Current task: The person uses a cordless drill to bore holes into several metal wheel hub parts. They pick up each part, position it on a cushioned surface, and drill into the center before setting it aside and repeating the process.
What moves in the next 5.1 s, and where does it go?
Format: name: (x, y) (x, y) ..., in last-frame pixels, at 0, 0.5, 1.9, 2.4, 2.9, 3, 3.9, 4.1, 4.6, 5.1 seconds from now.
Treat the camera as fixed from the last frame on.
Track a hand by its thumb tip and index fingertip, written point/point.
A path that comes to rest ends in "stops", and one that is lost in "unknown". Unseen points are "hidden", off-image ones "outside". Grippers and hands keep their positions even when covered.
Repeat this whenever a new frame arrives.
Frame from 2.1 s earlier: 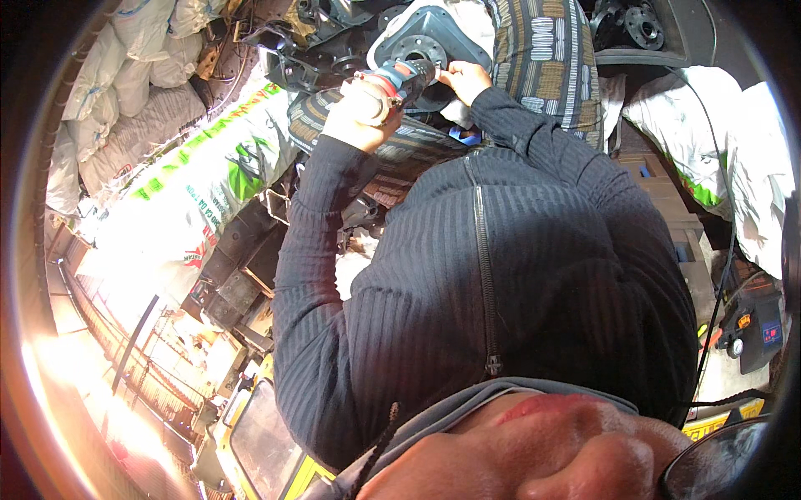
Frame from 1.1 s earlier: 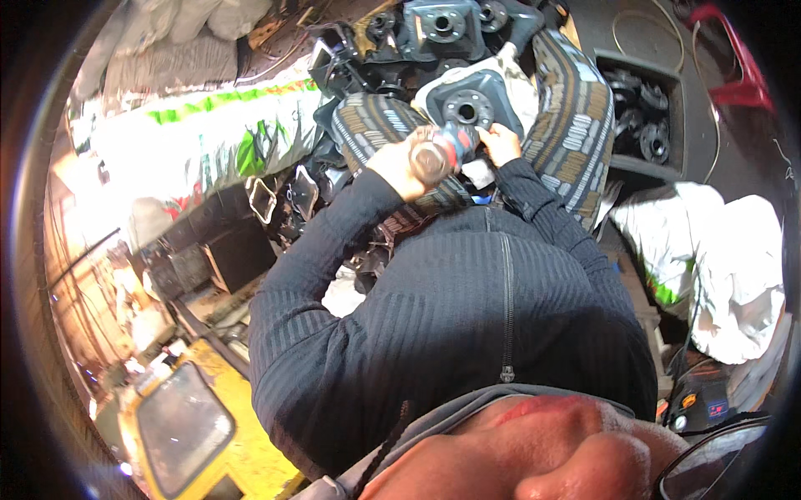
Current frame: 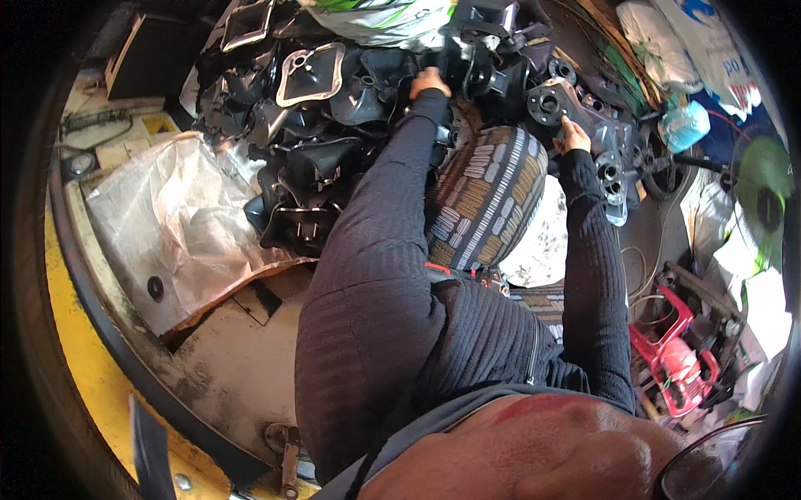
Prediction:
blue and red cordless drill: (469, 275) (469, 275) (469, 275) (469, 275) (469, 275) (469, 275) (465, 274) (511, 267) (539, 291) (526, 302)
black horn-shaped part with flange: (554, 106) (545, 106) (600, 185) stops
black horn-shaped part with square base: (432, 65) (424, 112) (547, 235) (560, 259) (549, 241) (550, 243) (567, 271) stops
round metal flange with holes: hidden hidden hidden (628, 294) (557, 238) (557, 239) (575, 268) stops
left hand: (444, 90)/(435, 74) (430, 112)/(418, 104) (530, 200)/(539, 184) (569, 226)/(576, 210) (554, 220)/(551, 200) (553, 221)/(552, 202) (445, 282)/(462, 246) (486, 291)/(492, 269) (511, 309)/(513, 299) (499, 314)/(524, 301)
right hand: (562, 117)/(560, 120) (545, 126)/(548, 119) (596, 287)/(602, 286) (634, 313)/(631, 310) (569, 242)/(563, 241) (567, 243)/(563, 242) (562, 277)/(557, 261) (559, 285)/(554, 271) (563, 295)/(554, 293) (552, 282)/(545, 289)

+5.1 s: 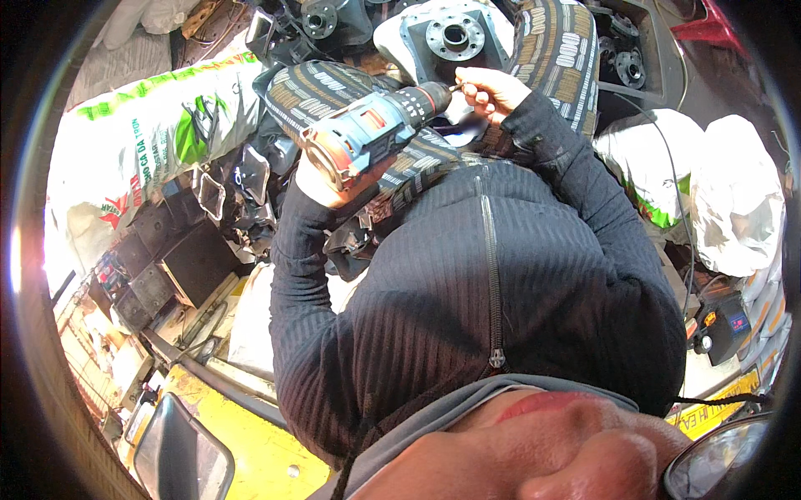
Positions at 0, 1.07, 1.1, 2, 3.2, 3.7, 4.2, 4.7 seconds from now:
blue and red cordless drill: (369, 129) (333, 101) (330, 99) (354, 55) (380, 12) (369, 12) (379, 9) (374, 5)
round metal flange with holes: (454, 35) (454, 43) (454, 43) (452, 44) (438, 41) stops
left hand: (387, 160)/(386, 127) (360, 135)/(355, 113) (358, 133)/(352, 111) (367, 78)/(361, 47) (384, 45)/(387, 4) (372, 47)/(371, 20) (382, 40)/(387, 10) (380, 36)/(382, 9)
right hand: (461, 69)/(466, 82) (489, 33)/(494, 33) (488, 27)/(498, 26) (461, 27)/(468, 30) (447, 18)/(451, 28) stops

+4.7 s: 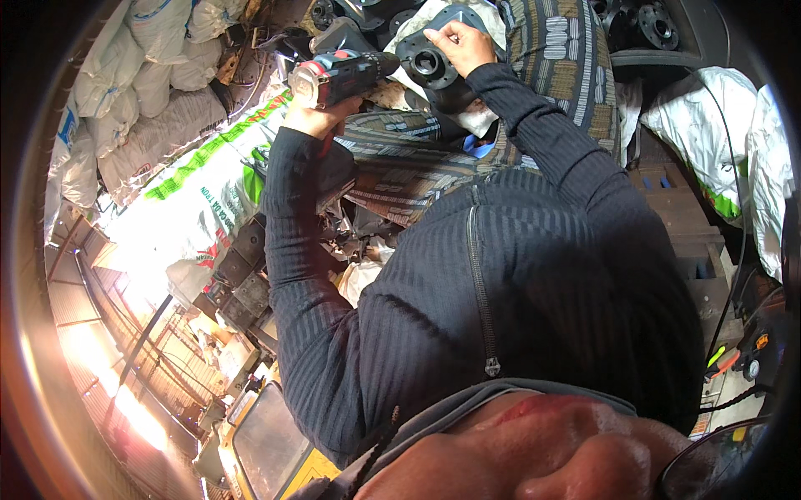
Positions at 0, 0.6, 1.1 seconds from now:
right hand: (427, 37)/(442, 40) (425, 33)/(439, 38) (440, 42)/(458, 42)

